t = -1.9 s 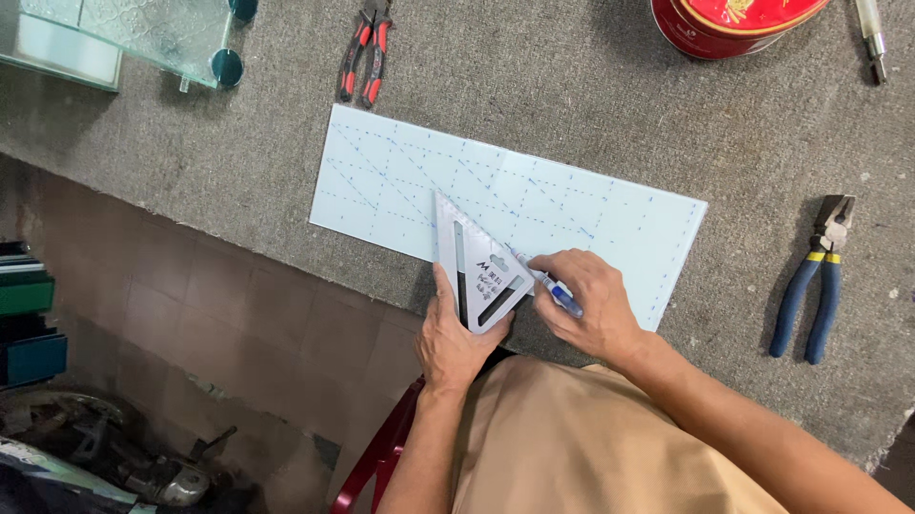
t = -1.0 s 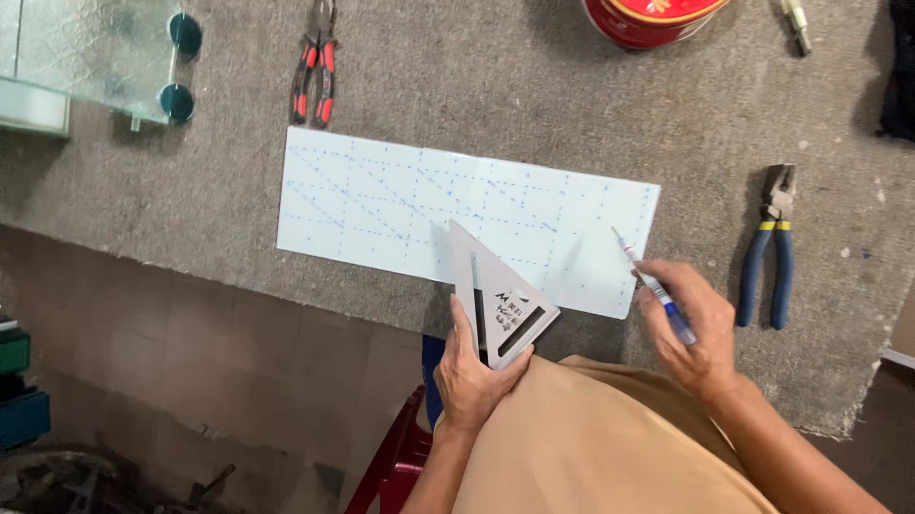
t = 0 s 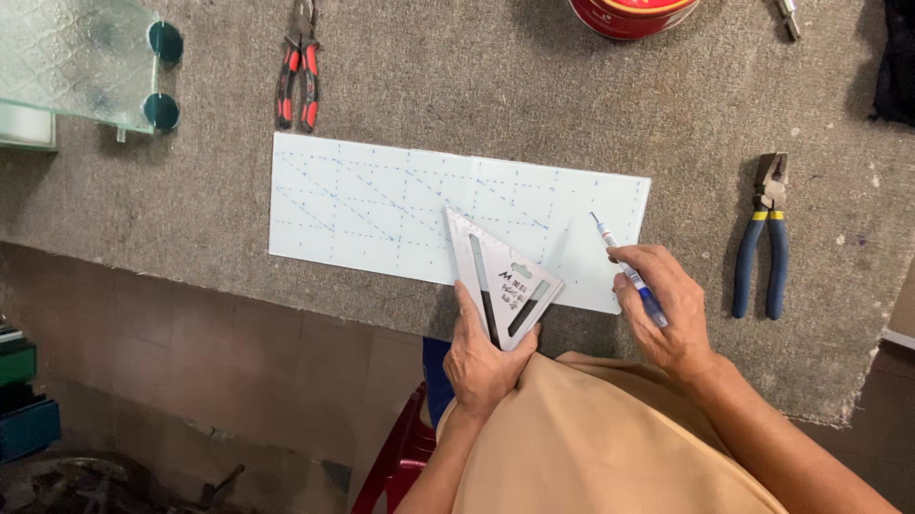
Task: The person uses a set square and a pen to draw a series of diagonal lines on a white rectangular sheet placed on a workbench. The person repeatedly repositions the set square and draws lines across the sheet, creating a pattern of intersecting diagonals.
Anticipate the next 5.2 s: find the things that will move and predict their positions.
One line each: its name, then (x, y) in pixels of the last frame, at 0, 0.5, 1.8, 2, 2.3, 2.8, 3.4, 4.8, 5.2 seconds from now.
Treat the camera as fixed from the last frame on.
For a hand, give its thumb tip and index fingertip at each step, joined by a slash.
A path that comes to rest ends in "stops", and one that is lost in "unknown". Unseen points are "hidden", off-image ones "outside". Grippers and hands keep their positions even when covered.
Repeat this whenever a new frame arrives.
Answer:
blue and white pen: (631, 271) (614, 274) (526, 249) (529, 252) (532, 249) (543, 255) (555, 262) (575, 277) (581, 285)
right hand: (620, 276)/(611, 254) (606, 278)/(596, 255) (513, 245)/(503, 231) (515, 248)/(507, 234) (518, 241)/(506, 231) (528, 247)/(519, 236) (539, 255)/(530, 242) (562, 270)/(553, 263) (564, 278)/(555, 269)

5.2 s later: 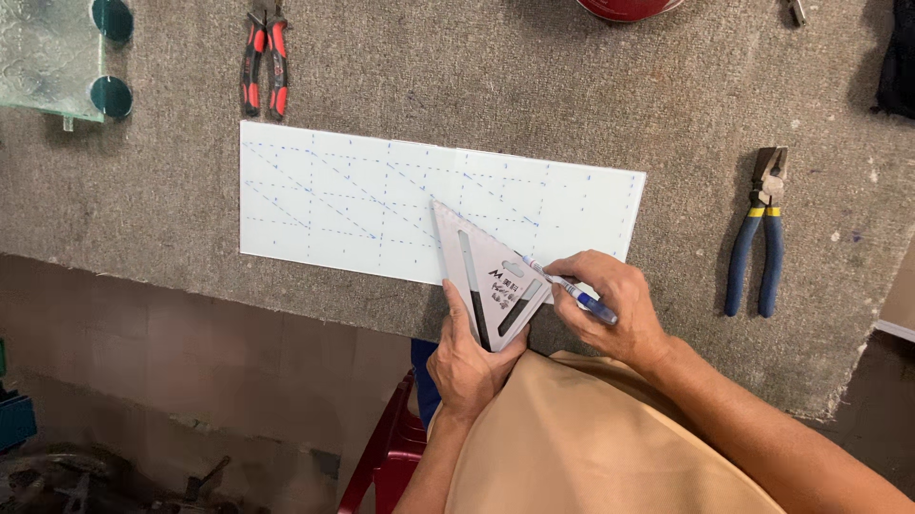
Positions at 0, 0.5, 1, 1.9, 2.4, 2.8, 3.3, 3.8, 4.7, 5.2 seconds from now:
silver triangular set square: (492, 278) (492, 279) (491, 280) (396, 346) (349, 319) (347, 311) (347, 306) stops
blue and white pen: (573, 291) (581, 299) (612, 290) (650, 371) (556, 369) (524, 346) (428, 324) (374, 321) (365, 296) (319, 280)
left hand: (527, 331)/(443, 281) (528, 331)/(444, 280) (526, 333)/(443, 281) (428, 395)/(345, 345) (380, 363)/(302, 317) (375, 359)/(295, 313) (372, 358)/(306, 303) stops
right hand: (555, 284)/(546, 274) (561, 289)/(553, 281) (605, 291)/(589, 278) (633, 363)/(630, 347) (540, 368)/(539, 338) (509, 351)/(507, 313) (417, 326)/(405, 303) (358, 323)/(351, 304) (354, 298)/(341, 281) (308, 283)/(298, 267)

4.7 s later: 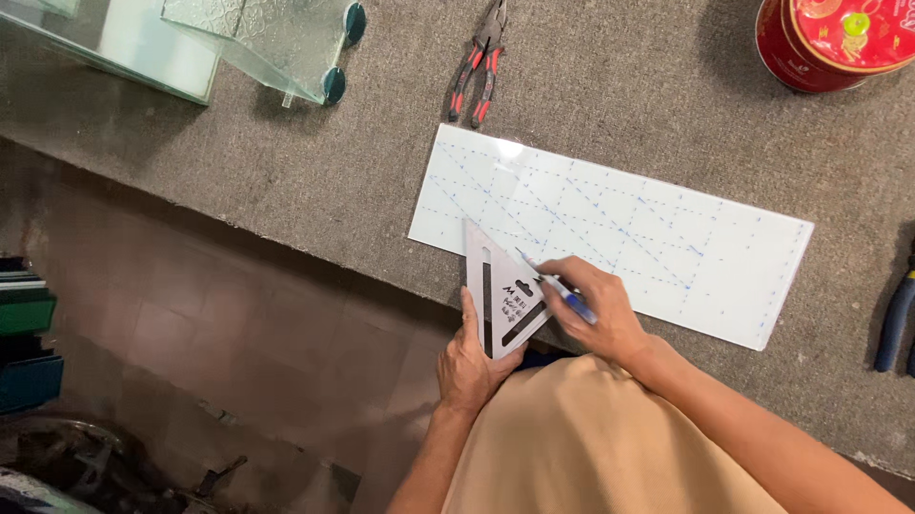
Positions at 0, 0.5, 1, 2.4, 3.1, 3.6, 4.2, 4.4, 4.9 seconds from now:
blue and white pen: (558, 287) (516, 266) (518, 270) (537, 273) (544, 285) (557, 292) (570, 304) (574, 305) (605, 320)
right hand: (547, 287)/(536, 270) (507, 267)/(495, 251) (509, 270)/(498, 253) (524, 269)/(515, 255) (530, 281)/(523, 268) (544, 286)/(537, 276) (553, 296)/(548, 288) (560, 298)/(554, 289) (595, 319)/(588, 307)

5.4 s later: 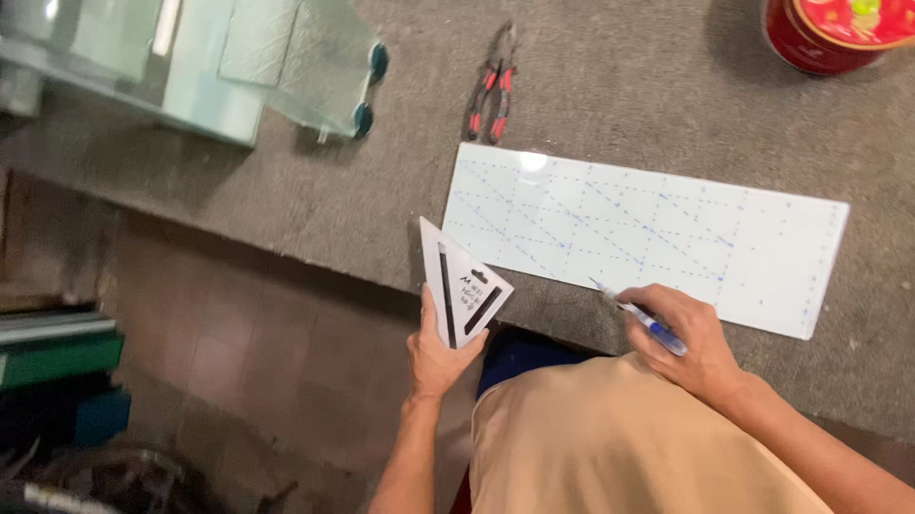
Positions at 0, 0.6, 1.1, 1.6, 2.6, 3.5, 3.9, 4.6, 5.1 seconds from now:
blue and white pen: (639, 317) (564, 313) (556, 308) (532, 288) (470, 249) (472, 253) (476, 260) (485, 262) (492, 264)
right hand: (627, 315)/(618, 303) (551, 310)/(542, 294) (543, 304)/(534, 292) (521, 283)/(512, 269) (459, 245)/(449, 233) (460, 248)/(452, 240) (463, 257)/(456, 244) (474, 260)/(468, 248) (482, 259)/(474, 251)

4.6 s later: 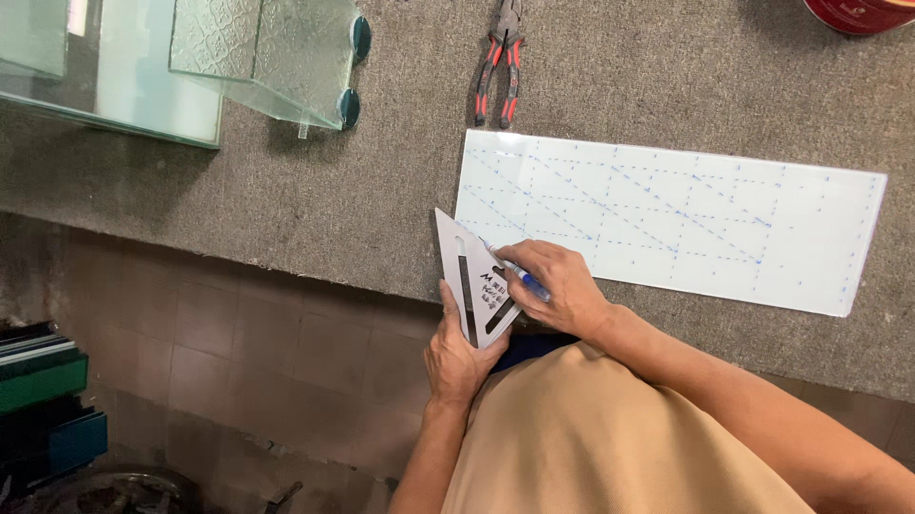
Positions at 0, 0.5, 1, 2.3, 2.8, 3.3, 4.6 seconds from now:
silver triangular set square: (479, 281) (481, 282) (481, 283) (481, 284) (482, 283) (483, 284) (645, 322)
blue and white pen: (518, 273) (528, 275) (536, 278) (546, 287) (551, 289) (557, 298) (831, 335)
left hand: (509, 331)/(440, 280) (509, 331)/(441, 282) (509, 330)/(440, 280) (511, 331)/(440, 280) (509, 330)/(440, 280) (510, 330)/(441, 280) (679, 374)/(588, 321)
right hand: (506, 271)/(496, 258) (516, 270)/(505, 261) (523, 275)/(514, 267) (533, 281)/(522, 271) (539, 287)/(530, 278) (544, 293)/(535, 283) (822, 336)/(803, 319)

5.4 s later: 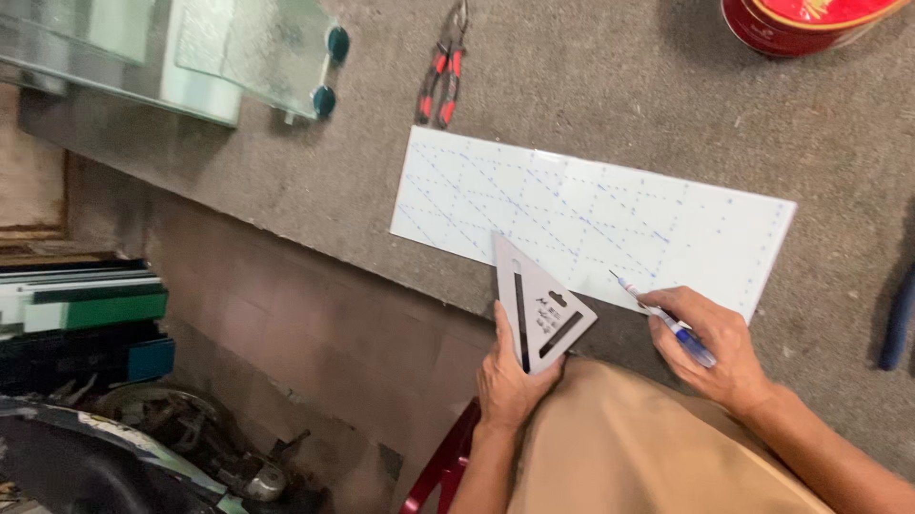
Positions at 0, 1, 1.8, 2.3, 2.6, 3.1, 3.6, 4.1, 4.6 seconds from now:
blue and white pen: (663, 320) (644, 311) (562, 281) (551, 275) (549, 273) (558, 282) (569, 285) (576, 291) (587, 297)
right hand: (652, 316)/(642, 303) (630, 307)/(617, 292) (553, 279)/(539, 264) (539, 272)/(526, 258) (536, 269)/(521, 255) (545, 277)/(531, 262) (555, 280)/(542, 264) (561, 286)/(549, 273) (572, 293)/(561, 281)

